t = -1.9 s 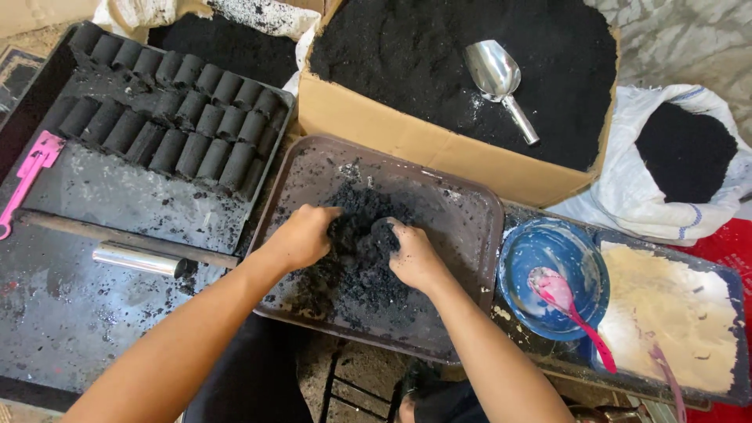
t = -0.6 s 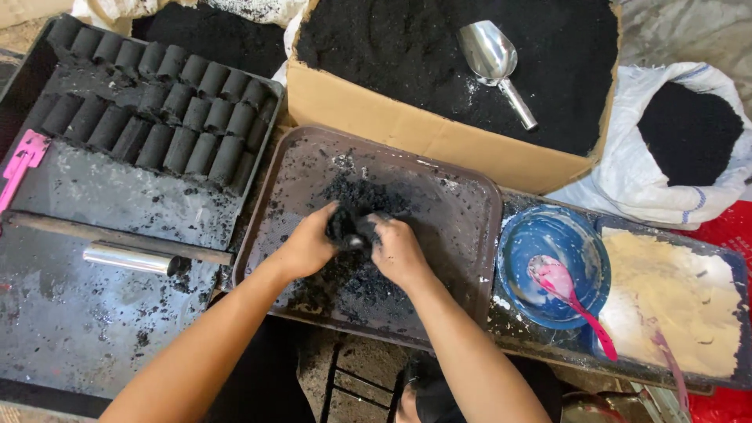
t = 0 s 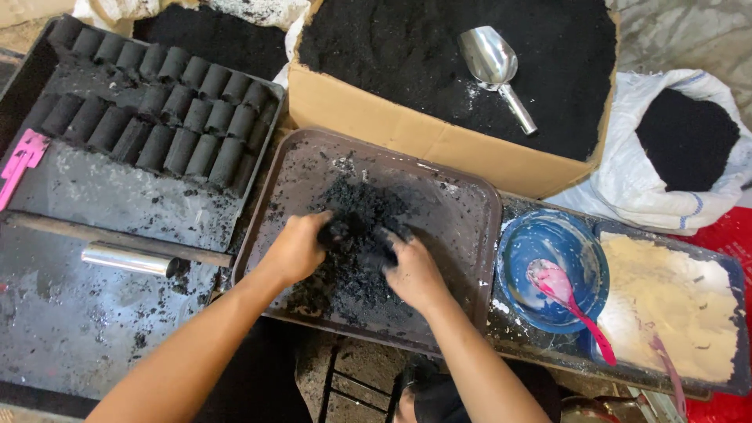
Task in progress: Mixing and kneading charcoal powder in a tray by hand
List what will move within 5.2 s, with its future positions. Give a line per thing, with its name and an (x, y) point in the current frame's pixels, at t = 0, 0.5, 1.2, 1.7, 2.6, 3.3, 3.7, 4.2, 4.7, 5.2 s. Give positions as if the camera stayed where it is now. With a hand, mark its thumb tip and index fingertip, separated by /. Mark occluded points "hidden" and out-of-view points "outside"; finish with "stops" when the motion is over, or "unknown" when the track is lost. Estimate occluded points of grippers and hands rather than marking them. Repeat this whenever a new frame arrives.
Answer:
left hand: (316, 245)/(331, 216) (324, 250)/(345, 222) (329, 266)/(340, 214) (331, 230)/(345, 207) (320, 239)/(336, 231) (336, 280)/(329, 217) (333, 257)/(352, 220) (319, 221)/(324, 187) (328, 239)/(336, 205) (331, 233)/(335, 233)
right hand: (390, 270)/(381, 249) (394, 242)/(393, 220) (375, 270)/(364, 219) (376, 242)/(376, 209) (386, 244)/(386, 236) (359, 252)/(354, 221) (375, 264)/(362, 235) (383, 232)/(385, 213) (377, 250)/(387, 226) (371, 238)/(376, 234)

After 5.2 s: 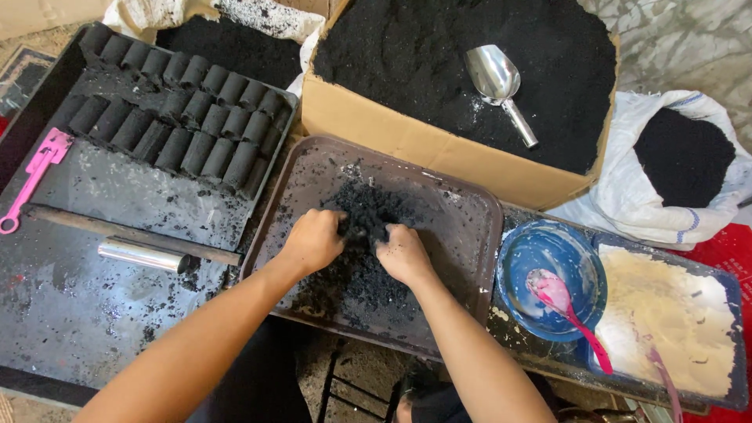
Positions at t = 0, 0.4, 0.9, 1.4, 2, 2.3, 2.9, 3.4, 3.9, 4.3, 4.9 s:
damp black charcoal mixture: (362, 240) (359, 242) (361, 246) (362, 243) (370, 239) (360, 237) (349, 239) (369, 239) (378, 244) (376, 246) (370, 246)
left hand: (337, 237)/(341, 236) (334, 232)/(352, 218) (339, 238)/(346, 209) (332, 238)/(351, 232) (360, 278)/(350, 207) (331, 287)/(325, 209) (315, 284)/(327, 227) (337, 279)/(351, 217) (352, 248)/(359, 237) (356, 229)/(366, 219) (360, 226)/(349, 215)
right hand: (375, 243)/(380, 239) (384, 246)/(383, 220) (391, 256)/(386, 219) (394, 260)/(377, 240) (368, 275)/(380, 237) (384, 232)/(391, 196) (367, 267)/(354, 236) (387, 235)/(394, 220) (389, 242)/(394, 236) (404, 241)/(402, 233) (396, 243)/(405, 228)

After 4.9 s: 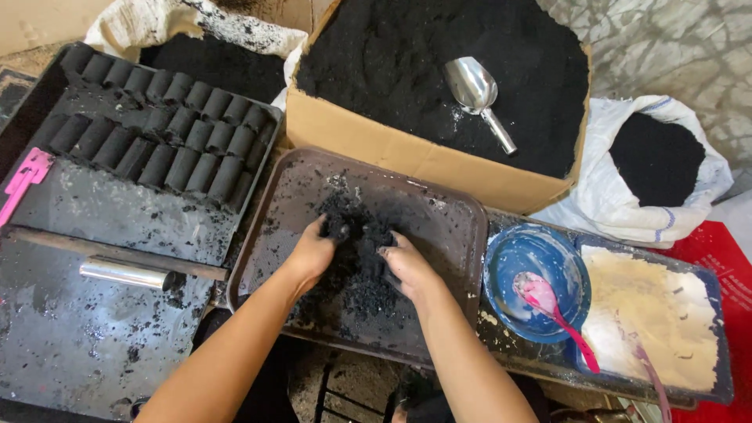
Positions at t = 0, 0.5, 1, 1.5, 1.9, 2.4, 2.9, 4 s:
left hand: (344, 235)/(333, 224) (344, 237)/(354, 229) (327, 242)/(339, 236) (321, 231)/(332, 225) (321, 245)/(344, 221) (320, 237)/(340, 231) (310, 282)/(330, 224) (347, 232)/(350, 215)
right hand: (381, 251)/(391, 236) (383, 253)/(386, 244) (369, 256)/(375, 236) (379, 236)/(380, 236) (382, 247)/(367, 228) (388, 244)/(378, 234) (373, 277)/(356, 238) (372, 264)/(389, 237)

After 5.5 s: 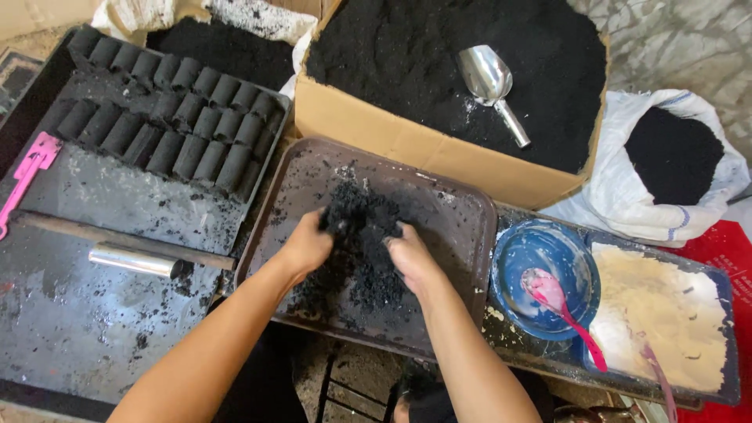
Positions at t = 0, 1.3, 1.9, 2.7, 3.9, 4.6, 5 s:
left hand: (342, 235)/(349, 225) (337, 232)/(350, 222) (327, 225)/(340, 213) (329, 229)/(353, 219) (362, 239)/(366, 206) (361, 214)/(361, 217) (349, 224)/(352, 213)
right hand: (386, 243)/(394, 227) (389, 232)/(396, 215) (389, 230)/(396, 214) (387, 235)/(379, 221) (393, 231)/(407, 215) (376, 218)/(382, 223) (398, 228)/(392, 226)

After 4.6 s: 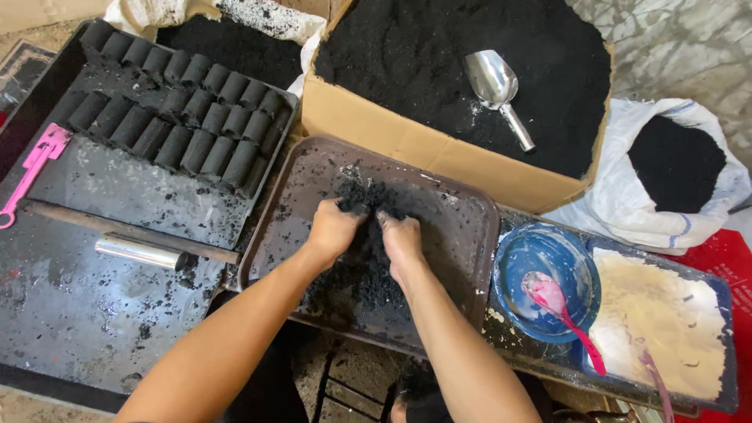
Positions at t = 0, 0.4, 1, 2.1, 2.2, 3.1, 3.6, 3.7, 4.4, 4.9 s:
left hand: (366, 213)/(366, 216) (355, 223)/(358, 212) (350, 231)/(348, 206) (341, 223)/(354, 218) (337, 222)/(353, 216) (332, 233)/(352, 212) (333, 285)/(335, 223) (325, 282)/(326, 224) (337, 233)/(349, 201) (343, 220)/(343, 208)
right hand: (381, 217)/(386, 223) (402, 228)/(396, 225) (397, 229)/(406, 214) (385, 232)/(389, 212) (394, 230)/(397, 211) (388, 241)/(380, 216) (372, 221)/(376, 197) (359, 223)/(356, 198) (371, 244)/(365, 215) (393, 219)/(389, 211)

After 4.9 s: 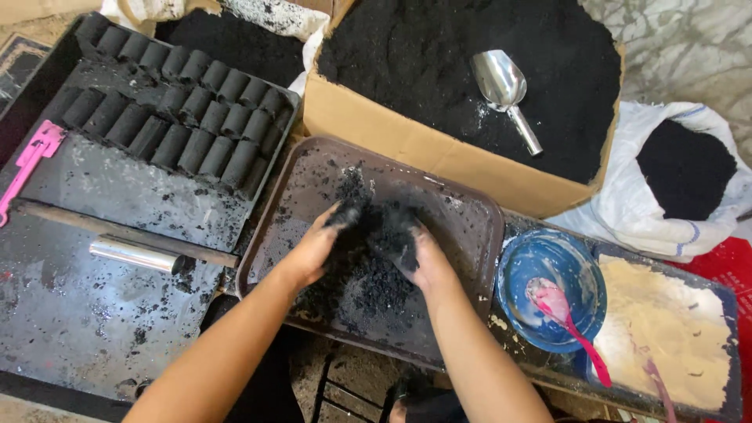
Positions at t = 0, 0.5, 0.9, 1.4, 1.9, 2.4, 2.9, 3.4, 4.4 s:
left hand: (344, 225)/(344, 211) (358, 215)/(372, 217) (355, 209)/(358, 211) (371, 209)/(368, 215) (362, 207)/(357, 201) (365, 217)/(360, 210) (355, 215)/(362, 209) (362, 218)/(365, 212) (340, 232)/(345, 225)
right hand: (395, 224)/(392, 215) (389, 218)/(388, 220) (394, 218)/(404, 217) (373, 229)/(377, 220) (389, 224)/(391, 221) (397, 219)/(408, 212) (397, 232)/(389, 215) (387, 232)/(397, 219) (394, 238)/(398, 230)

